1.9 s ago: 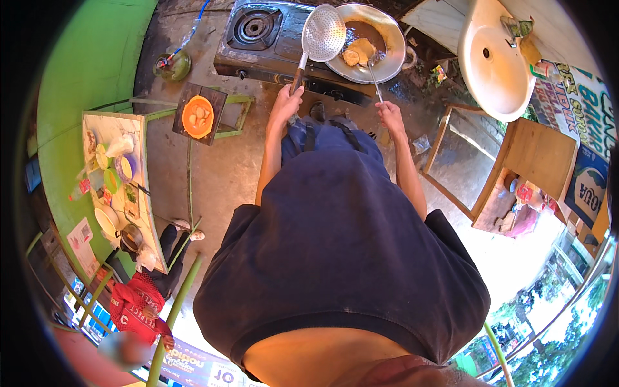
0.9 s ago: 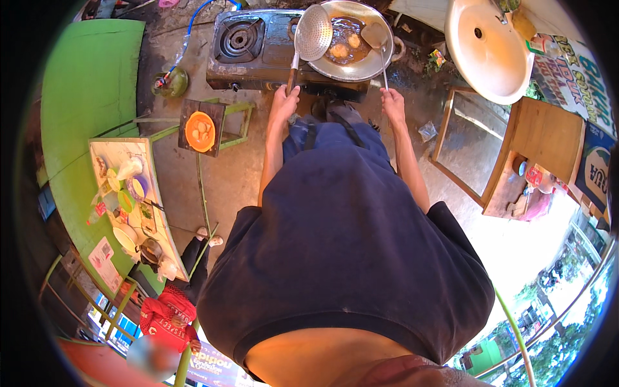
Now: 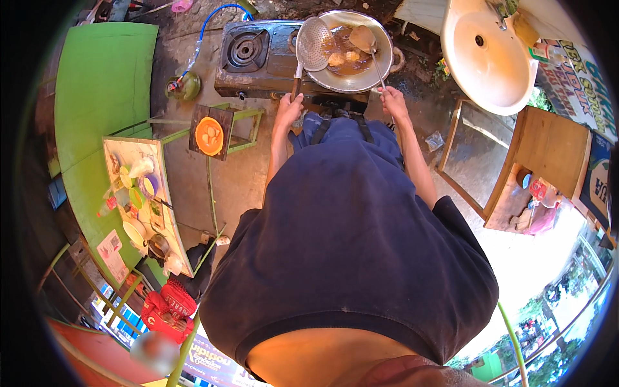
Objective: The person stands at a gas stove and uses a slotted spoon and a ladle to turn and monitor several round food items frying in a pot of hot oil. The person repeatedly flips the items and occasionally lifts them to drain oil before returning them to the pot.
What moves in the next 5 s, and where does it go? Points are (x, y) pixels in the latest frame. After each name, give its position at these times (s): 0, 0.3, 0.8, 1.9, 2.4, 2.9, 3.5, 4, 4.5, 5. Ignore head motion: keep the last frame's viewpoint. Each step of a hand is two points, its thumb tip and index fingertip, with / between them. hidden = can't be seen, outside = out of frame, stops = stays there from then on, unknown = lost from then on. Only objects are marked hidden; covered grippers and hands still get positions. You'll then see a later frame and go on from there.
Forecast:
right hand: (383, 90)/(377, 90) (387, 89)/(382, 90) (389, 90)/(385, 91) (386, 89)/(381, 91) (386, 86)/(381, 89) (387, 87)/(383, 89) (388, 91)/(383, 94) (390, 90)/(386, 93) stops

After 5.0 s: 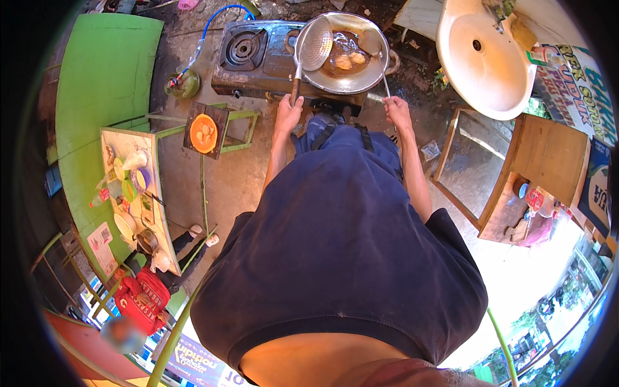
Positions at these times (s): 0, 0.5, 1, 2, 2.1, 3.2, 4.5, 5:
long metal ladle spatula: (370, 43) (368, 45) (359, 53) (347, 61) (347, 61) (337, 60) (366, 38) (372, 45)
round golden fritter: (343, 62) (343, 62) (343, 62) (335, 74) (335, 74) (320, 64) (314, 47) (312, 46)
right hand: (387, 98)/(382, 101) (385, 101)/(381, 104) (384, 105)/(379, 109) (380, 112)/(375, 115) (380, 111)/(375, 115) (372, 108)/(368, 113) (385, 91)/(379, 93) (391, 96)/(393, 100)

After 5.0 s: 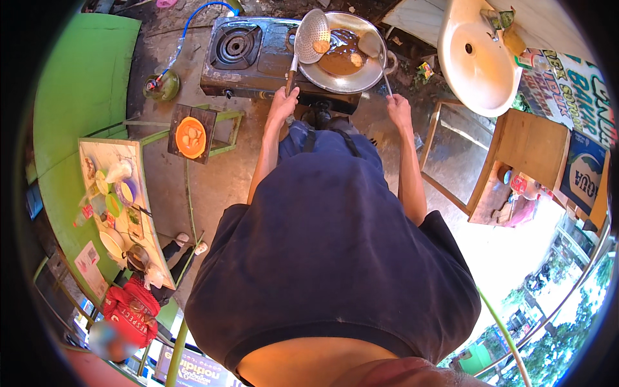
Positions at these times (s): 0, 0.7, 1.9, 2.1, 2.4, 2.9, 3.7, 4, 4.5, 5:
long metal ladle spatula: (370, 45) (371, 49) (359, 47) (354, 47) (351, 50) (343, 57) (354, 42) (362, 43) (360, 41) (366, 51)
round golden fritter: (321, 45) (326, 51) (339, 47) (339, 47) (335, 55) (329, 62) (339, 58) stops
right hand: (388, 95)/(389, 99) (382, 101)/(379, 105) (370, 94)/(366, 97) (369, 95)/(365, 99) (371, 102)/(368, 105) (374, 110)/(373, 112) (377, 86)/(374, 90) (384, 94)/(381, 98) (383, 93)/(379, 96) (386, 103)/(384, 106)

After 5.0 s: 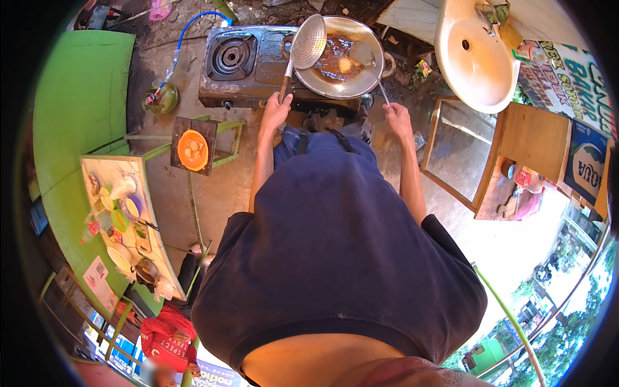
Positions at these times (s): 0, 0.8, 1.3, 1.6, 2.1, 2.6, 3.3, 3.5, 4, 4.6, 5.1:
perforated metal skimmer with wooden handle: (308, 45) (310, 49) (304, 44) (308, 43) (301, 43) (311, 47) (313, 50) (309, 49) (319, 53) (314, 52) (311, 51)
long metal ladle spatula: (363, 54) (353, 57) (346, 45) (344, 45) (344, 48) (358, 55) (359, 57) (354, 52) (351, 59) (343, 62) (354, 58)
round golden fritter: (345, 65) (345, 65) (345, 65) (345, 65) (345, 65) (345, 65) (345, 65) (345, 65) (343, 63) (333, 70) (329, 67)
round golden fritter: (350, 70) (348, 74) hidden hidden hidden (341, 42) stops
right hand: (386, 106)/(384, 108) (374, 105)/(370, 108) (372, 98)/(369, 103) (371, 93)/(369, 97) (373, 103)/(370, 106) (375, 108)/(374, 111) (374, 108)/(369, 110) (372, 107)/(367, 108) (370, 108)/(366, 111) (373, 115)/(371, 117) (376, 109)/(374, 113)

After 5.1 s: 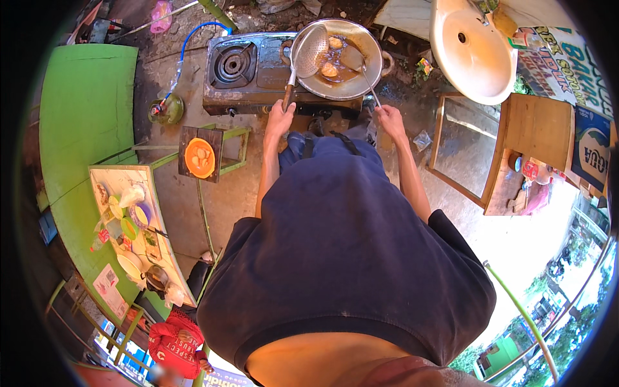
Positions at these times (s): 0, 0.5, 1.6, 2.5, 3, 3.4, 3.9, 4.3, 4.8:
long metal ladle spatula: (352, 59) (352, 55) (336, 64) (344, 56) (355, 51) (351, 55) (344, 58) (348, 55) (354, 55)
round golden fritter: (329, 70) (329, 70) (323, 73) (328, 65) (328, 65) (338, 60) (328, 61) stops

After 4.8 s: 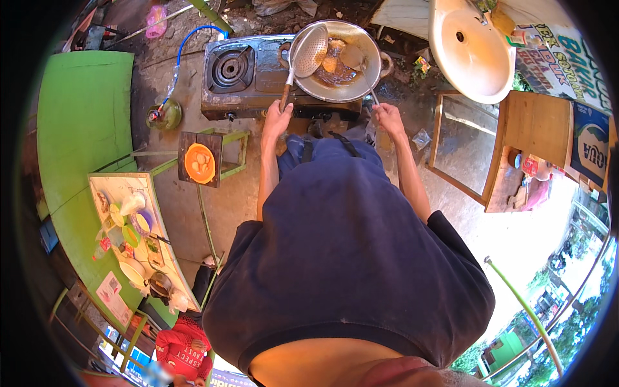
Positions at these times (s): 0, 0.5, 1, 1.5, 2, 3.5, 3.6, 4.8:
perforated metal skimmer with wooden handle: (309, 54) (309, 54) (312, 55) (314, 57) (314, 64) (297, 48) (295, 47) (305, 56)
long metal ladle spatula: (352, 57) (352, 56) (348, 57) (343, 68) (342, 69) (339, 22) (337, 19) (348, 61)
round golden fritter: (330, 64) (330, 64) (330, 64) (326, 75) (333, 77) (326, 62) stops
right hand: (375, 106)/(372, 110) (375, 103)/(371, 107) (371, 104)/(367, 107) (373, 113)/(368, 117) (371, 117)/(366, 120) (367, 85)/(366, 83) (369, 81)/(368, 79) (367, 108)/(362, 110)

